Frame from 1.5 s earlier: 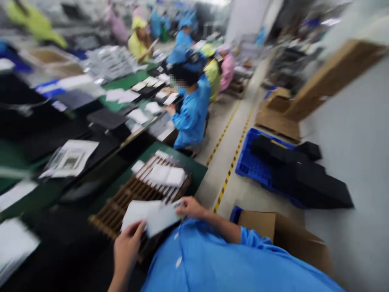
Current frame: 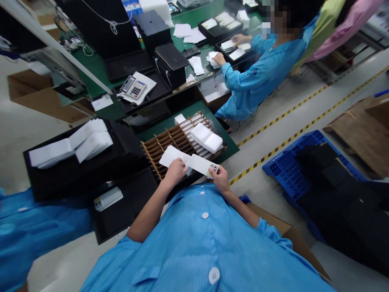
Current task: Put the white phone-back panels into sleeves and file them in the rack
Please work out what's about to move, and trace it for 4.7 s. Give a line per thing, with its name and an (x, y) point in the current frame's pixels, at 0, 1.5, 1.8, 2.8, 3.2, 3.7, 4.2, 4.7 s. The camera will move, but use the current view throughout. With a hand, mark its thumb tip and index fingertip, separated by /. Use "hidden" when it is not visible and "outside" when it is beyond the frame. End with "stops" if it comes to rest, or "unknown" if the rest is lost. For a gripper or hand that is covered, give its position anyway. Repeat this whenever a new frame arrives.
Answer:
white phone-back panel: (203, 166) (194, 165) (190, 161) (188, 158) hidden hidden hidden hidden
white protective sleeve: (177, 157) (175, 159) (176, 159) (187, 158) (179, 158) hidden hidden hidden
stack of white sleeved panels: (168, 161) (168, 161) (168, 161) (168, 161) (174, 163) (176, 167) (170, 191) (178, 187)
left hand: (185, 167)/(187, 170) (183, 164)/(184, 167) (190, 166)/(190, 170) (180, 178)/(180, 176) (175, 165)/(172, 164) (177, 164)/(174, 163) (174, 187)/(181, 171) (195, 203)/(186, 169)
right hand: (209, 168)/(210, 168) (198, 166)/(198, 165) (195, 166)/(193, 165) (194, 167)/(196, 160) (187, 160)/(188, 153) (178, 165)/(177, 157) (165, 163)/(164, 145) (172, 173)/(173, 152)

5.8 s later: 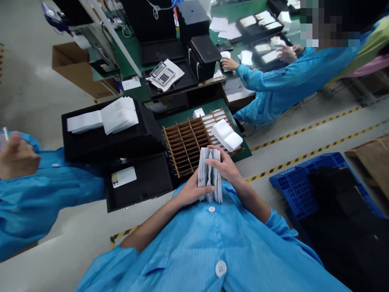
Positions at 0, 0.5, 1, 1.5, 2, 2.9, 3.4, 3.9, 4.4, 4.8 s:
stack of white sleeved panels: (211, 174) (228, 171) (235, 175) (215, 182) (210, 163) (210, 166) (213, 165) (211, 166) (214, 171) (210, 180)
stack of white sleeved panels: hidden (202, 169) (186, 150) (182, 153) stops
left hand: (215, 188)/(211, 165) (204, 182)/(206, 172) (184, 161)/(180, 147) (204, 153)/(213, 151) (187, 159)/(192, 167) (222, 189)/(213, 157) (221, 191)/(218, 159) (208, 192)/(220, 173) (205, 195)/(219, 172) (200, 194)/(216, 183)
right hand: (207, 161)/(207, 148) (232, 151)/(221, 146) (239, 172)/(220, 162) (209, 165)/(201, 168) (221, 175)/(226, 153) (206, 174)/(214, 141) (207, 176)/(215, 144) (216, 169)/(219, 141) (219, 177)/(214, 158) (218, 186)/(214, 181)

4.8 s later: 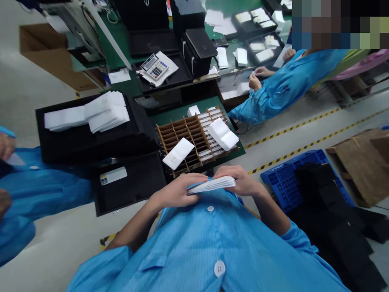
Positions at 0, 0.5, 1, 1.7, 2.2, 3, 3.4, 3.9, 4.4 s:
stack of white sleeved panels: (212, 184) (212, 182) (202, 192) (210, 140) (203, 143) (203, 148) (202, 147) stops
left hand: (199, 197)/(214, 185) (191, 183)/(197, 180) (190, 184)/(194, 180) (200, 146)/(203, 146) (198, 149)/(200, 149) (200, 150)/(203, 149) (199, 150)/(202, 149) (208, 140)/(210, 143) (214, 139)/(214, 140)
right hand: (217, 188)/(213, 183) (219, 188)/(214, 178) (200, 193)/(194, 184) (212, 141)/(208, 138) (210, 141)/(204, 140) (208, 147)/(205, 147) (207, 147)/(206, 147) (206, 146)/(206, 148) (204, 146)/(205, 148)

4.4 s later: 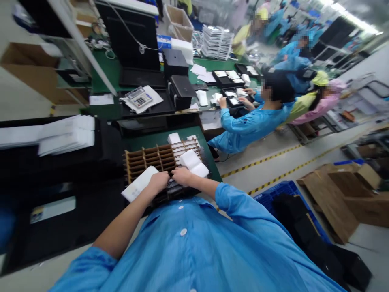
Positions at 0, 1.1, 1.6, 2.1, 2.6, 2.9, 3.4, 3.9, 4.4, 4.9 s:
stack of white sleeved panels: (140, 184) (147, 182) (151, 190) (124, 195) (129, 196) (125, 201) (141, 205) (159, 197) (157, 203) (153, 203)
left hand: (188, 171)/(188, 173) (141, 198)/(145, 176) (149, 204)/(151, 187) (135, 200)/(140, 196) (142, 201)/(140, 193) (140, 204)/(137, 200) (151, 210)/(157, 198) (97, 162)/(97, 153) (73, 159)/(77, 141) (69, 161)/(74, 148)
right hand: (176, 179)/(177, 180) (165, 188)/(161, 182) (169, 193)/(158, 182) (169, 194)/(159, 195) (162, 195)/(151, 193) (163, 188)/(159, 187) (153, 193)/(147, 191) (169, 197)/(170, 197) (167, 206)/(165, 204) (164, 206)/(163, 205)

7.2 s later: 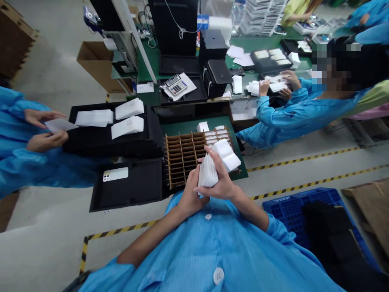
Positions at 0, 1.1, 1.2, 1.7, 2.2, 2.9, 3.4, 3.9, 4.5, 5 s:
stack of white sleeved panels: (207, 174) (203, 165) (204, 164) (211, 178) (208, 203) (211, 188) (206, 155) (203, 157) (204, 157) (202, 160)
left hand: (210, 193)/(205, 165) (199, 187)/(200, 162) (199, 187)/(200, 162) (203, 196)/(215, 180) (209, 195)/(215, 189) (205, 188)/(208, 183) (200, 160)/(203, 160) (197, 161)/(201, 160) (199, 162)/(202, 158) (198, 162)/(201, 162)
right hand: (195, 195)/(206, 150) (212, 169)/(214, 141) (211, 169)/(213, 141) (215, 186)/(208, 150) (211, 215)/(194, 195) (208, 189)/(205, 185) (208, 160)/(209, 157) (207, 159)/(206, 158) (209, 159)/(206, 155) (208, 160)/(206, 160)

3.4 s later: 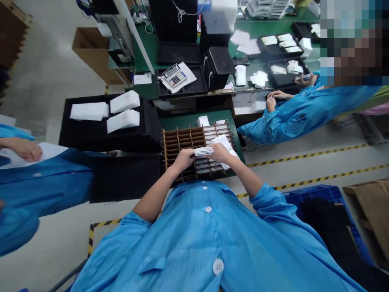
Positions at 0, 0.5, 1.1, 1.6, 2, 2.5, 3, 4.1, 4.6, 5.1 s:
stack of white sleeved panels: (123, 121) (123, 121) (123, 121) (123, 121) (123, 121) (123, 121) (123, 120) (111, 109) (181, 162) (186, 170)
left hand: (197, 156)/(200, 156) (194, 158)/(198, 157) (197, 158)/(199, 154) (195, 158)/(198, 159) (196, 159)/(197, 160) (198, 157)/(198, 158) (138, 128)/(136, 119) (121, 113)/(104, 94) (186, 163)/(176, 135) (189, 170)/(180, 142)
right hand: (205, 157)/(206, 154) (204, 156)/(204, 155) (206, 156)/(203, 152) (206, 156)/(204, 156) (206, 157)/(205, 158) (204, 156)/(205, 158) (206, 164)/(203, 162) (201, 170)/(198, 169) (182, 183)/(187, 168) (186, 190)/(191, 173)

